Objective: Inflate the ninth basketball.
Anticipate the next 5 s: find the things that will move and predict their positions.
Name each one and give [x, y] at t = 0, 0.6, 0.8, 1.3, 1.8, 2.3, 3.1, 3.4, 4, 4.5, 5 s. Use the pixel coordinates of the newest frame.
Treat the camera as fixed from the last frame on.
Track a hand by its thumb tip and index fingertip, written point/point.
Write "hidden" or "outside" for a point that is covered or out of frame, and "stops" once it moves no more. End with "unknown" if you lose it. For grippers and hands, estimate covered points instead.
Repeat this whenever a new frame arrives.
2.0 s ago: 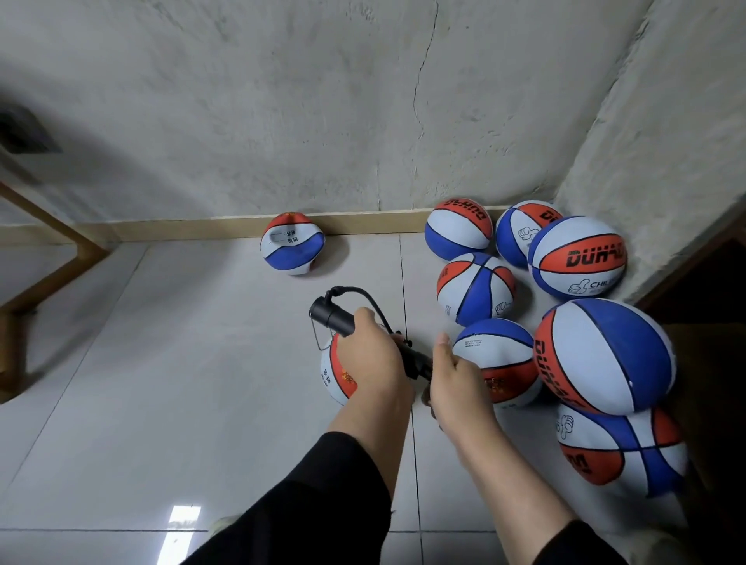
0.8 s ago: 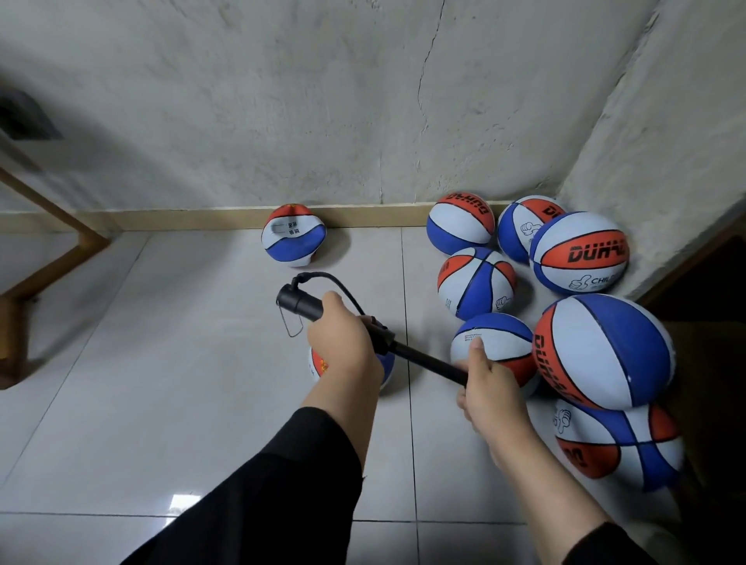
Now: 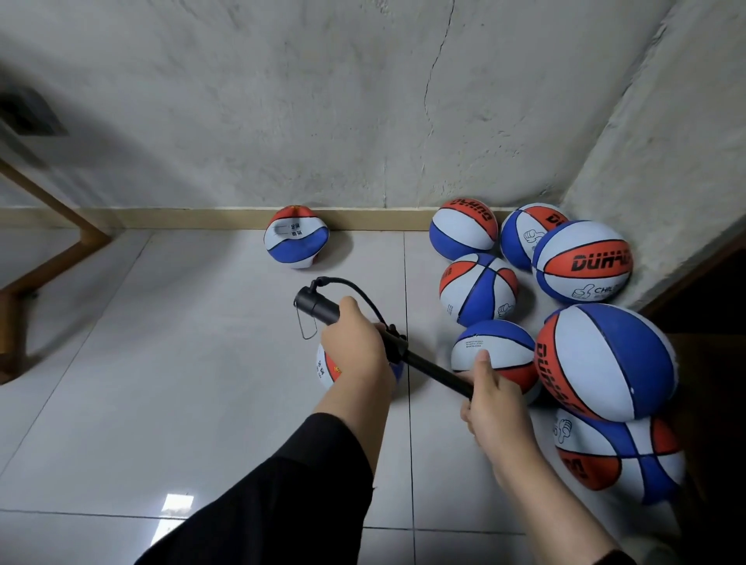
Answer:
black hand pump with hose: [350, 326] [359, 316] [349, 319] [370, 313] [376, 332] [363, 328] [353, 334] [373, 334] [376, 323] [363, 315] [372, 317]
left hand: [351, 309]/[366, 320] [361, 295]/[371, 311] [350, 302]/[363, 314] [371, 294]/[377, 303] [387, 317]/[392, 328] [372, 311]/[377, 322] [360, 316]/[366, 326] [380, 319]/[393, 330] [383, 308]/[388, 317] [381, 295]/[369, 303] [381, 305]/[379, 306]
right hand: [480, 352]/[451, 384] [458, 339]/[444, 382] [464, 344]/[451, 389] [458, 321]/[438, 366] [454, 327]/[434, 364] [464, 350]/[445, 396] [472, 363]/[450, 400] [451, 329]/[432, 374] [461, 329]/[439, 362] [464, 339]/[443, 381] [449, 326]/[427, 365]

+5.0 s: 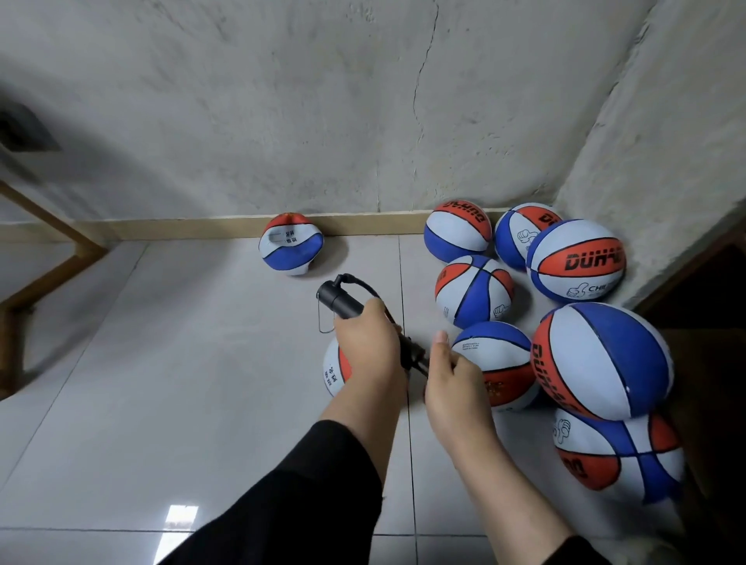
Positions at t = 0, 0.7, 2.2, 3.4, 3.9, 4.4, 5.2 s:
black hand pump with hose: [366, 324] [375, 338] [367, 326] [373, 320] [342, 319] [364, 327] [354, 323]
left hand: [375, 311]/[373, 312] [383, 325]/[382, 326] [375, 308]/[370, 309] [381, 306]/[380, 306] [350, 300]/[350, 304] [371, 312]/[371, 316] [360, 305]/[360, 310]
right hand: [442, 331]/[422, 370] [450, 343]/[429, 387] [451, 337]/[429, 386] [455, 339]/[434, 389] [457, 349]/[445, 406] [446, 340]/[427, 391] [441, 350]/[426, 403]

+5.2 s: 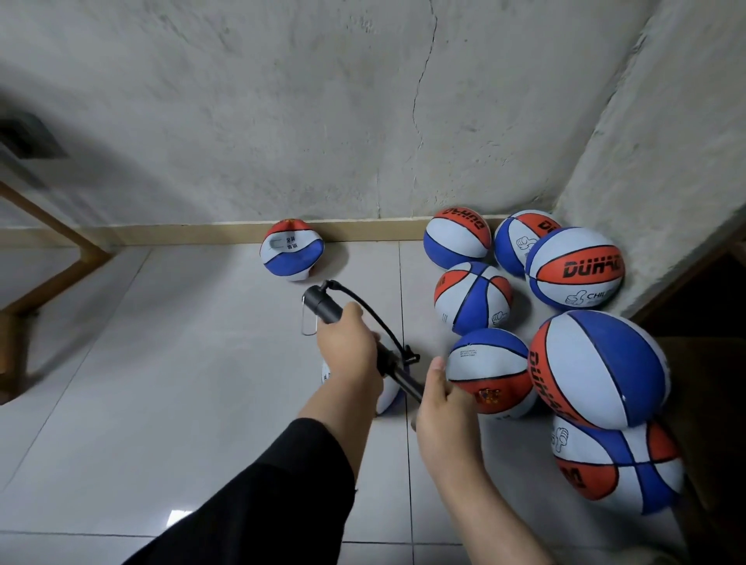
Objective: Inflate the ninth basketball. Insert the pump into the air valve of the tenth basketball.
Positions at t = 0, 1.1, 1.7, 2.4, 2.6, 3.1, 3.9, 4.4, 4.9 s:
black hand pump with hose: [350, 330] [344, 331] [319, 325] [332, 325] [325, 327] [368, 344] [361, 340] [367, 337] [340, 326]
red, white and blue basketball: [362, 374] [362, 374] [362, 374] [362, 374] [362, 374] [362, 374] [362, 374] [380, 322] [333, 316]
left hand: [357, 311]/[357, 317] [349, 313]/[351, 317] [326, 309]/[326, 312] [338, 305]/[340, 312] [330, 309]/[332, 315] [373, 328]/[376, 332] [370, 307]/[370, 328] [372, 309]/[373, 321] [341, 302]/[348, 308]
right hand: [436, 357]/[420, 410] [447, 360]/[426, 406] [442, 359]/[426, 412] [443, 355]/[429, 414] [451, 365]/[432, 418] [433, 352]/[411, 402] [433, 352]/[439, 357] [422, 344]/[452, 344] [368, 331]/[381, 340]

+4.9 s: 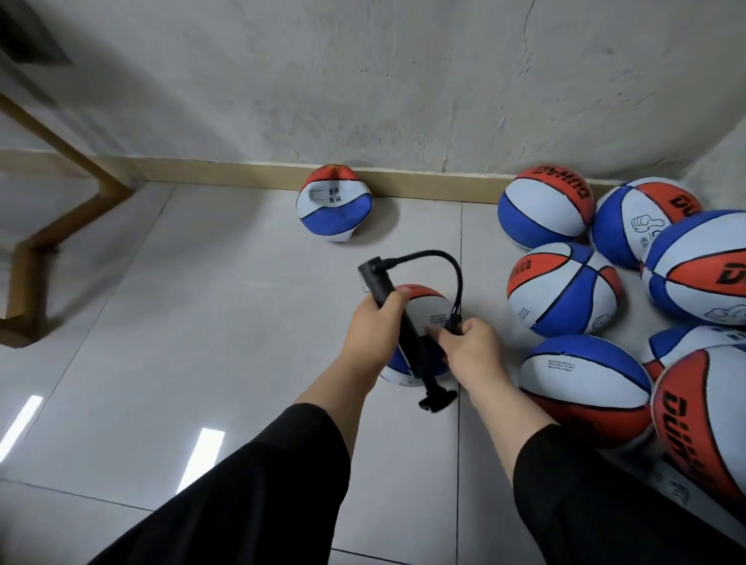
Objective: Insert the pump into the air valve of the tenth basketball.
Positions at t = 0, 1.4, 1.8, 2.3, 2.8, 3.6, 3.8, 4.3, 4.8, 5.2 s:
black hand pump with hose: [396, 317] [371, 350] [373, 333] [364, 330] [399, 369] [425, 287] [425, 276] [429, 274] [428, 274] [441, 286]
red, white and blue basketball: [415, 334] [418, 327] [459, 272] [462, 224] stops
deflated red, white and blue basketball: [333, 203] [333, 203] [333, 203] [333, 203] [333, 203] [333, 203] [333, 203] [339, 202] [330, 221] [358, 208]
left hand: [404, 289]/[412, 299] [386, 324]/[386, 338] [390, 298]/[388, 311] [381, 303]/[373, 310] [364, 336]/[328, 321] [318, 223]/[306, 209] [321, 219]/[307, 197] [324, 208]/[319, 197] [320, 233]/[304, 230] [331, 221]/[324, 224]
right hand: [429, 324]/[446, 339] [459, 323]/[452, 344] [490, 295]/[478, 308] [511, 262]/[501, 265] [513, 191]/[481, 201] [409, 218]/[400, 217] [404, 221]/[397, 218] [415, 226]/[408, 225] [421, 236]/[413, 238] [438, 226]/[429, 231]

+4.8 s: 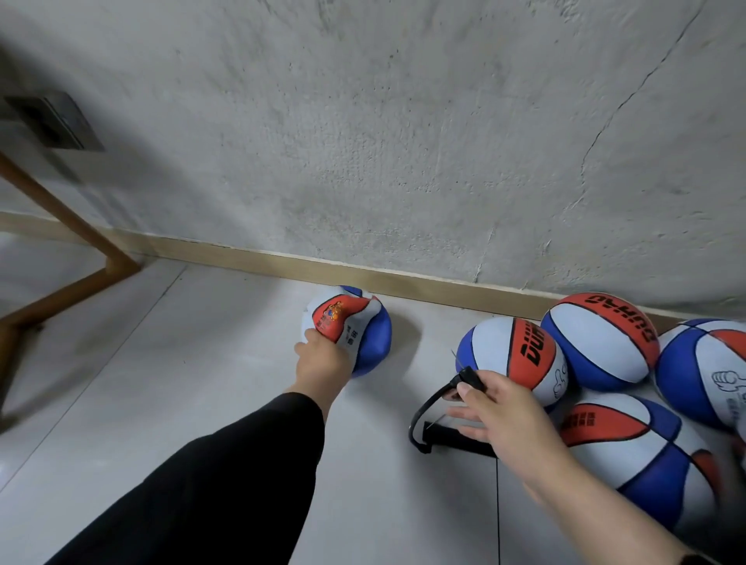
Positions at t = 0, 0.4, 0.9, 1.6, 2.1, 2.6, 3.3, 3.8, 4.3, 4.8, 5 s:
black hand pump with hose: [472, 441] [501, 489] hidden hidden hidden hidden hidden hidden hidden hidden hidden
deflated red, white and blue basketball: [347, 331] [383, 333] [470, 378] hidden hidden hidden hidden hidden hidden hidden hidden
left hand: [335, 349]/[317, 341] [352, 350]/[343, 351] outside/[322, 482] unknown
right hand: [463, 386]/[452, 387] [495, 398]/[483, 403] unknown

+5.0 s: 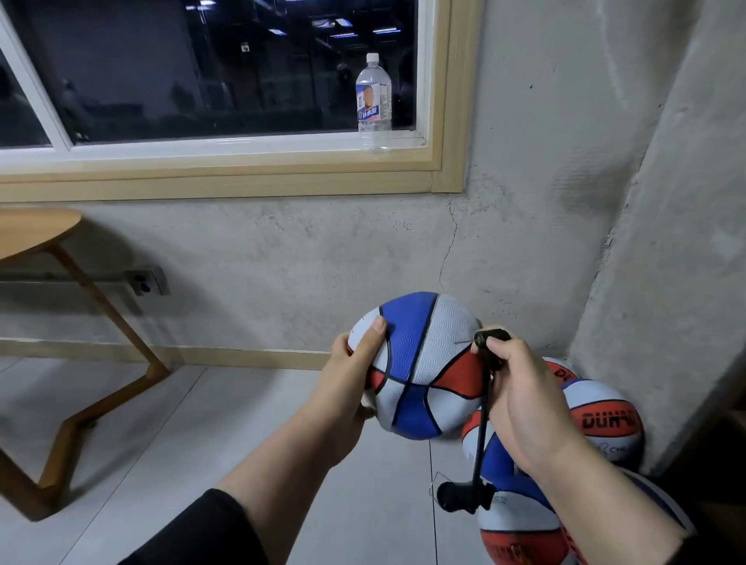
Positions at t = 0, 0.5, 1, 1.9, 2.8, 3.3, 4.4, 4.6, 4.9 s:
black hand pump with hose: [464, 496] [467, 518] [469, 495] [451, 493] [442, 521] [455, 490] [444, 509] [436, 534] [438, 509]
deflated red, white and blue basketball: [416, 365] [418, 351] [421, 354] [416, 354] [408, 360] [411, 360] [403, 363] [403, 365] [402, 351]
left hand: [390, 315]/[381, 330] [417, 356]/[381, 340] [417, 361]/[370, 303] [425, 386]/[388, 298] [410, 365]/[376, 312] [412, 335]/[357, 299] [415, 351]/[352, 300] [409, 351]/[369, 307] [401, 345]/[378, 291]
right hand: [483, 341]/[473, 348] [487, 330]/[474, 332] [494, 336]/[460, 319] [484, 315]/[453, 334] [464, 325]/[437, 311] [479, 321]/[448, 311] [460, 334]/[429, 319] [456, 330]/[428, 321] [488, 309]/[458, 311]

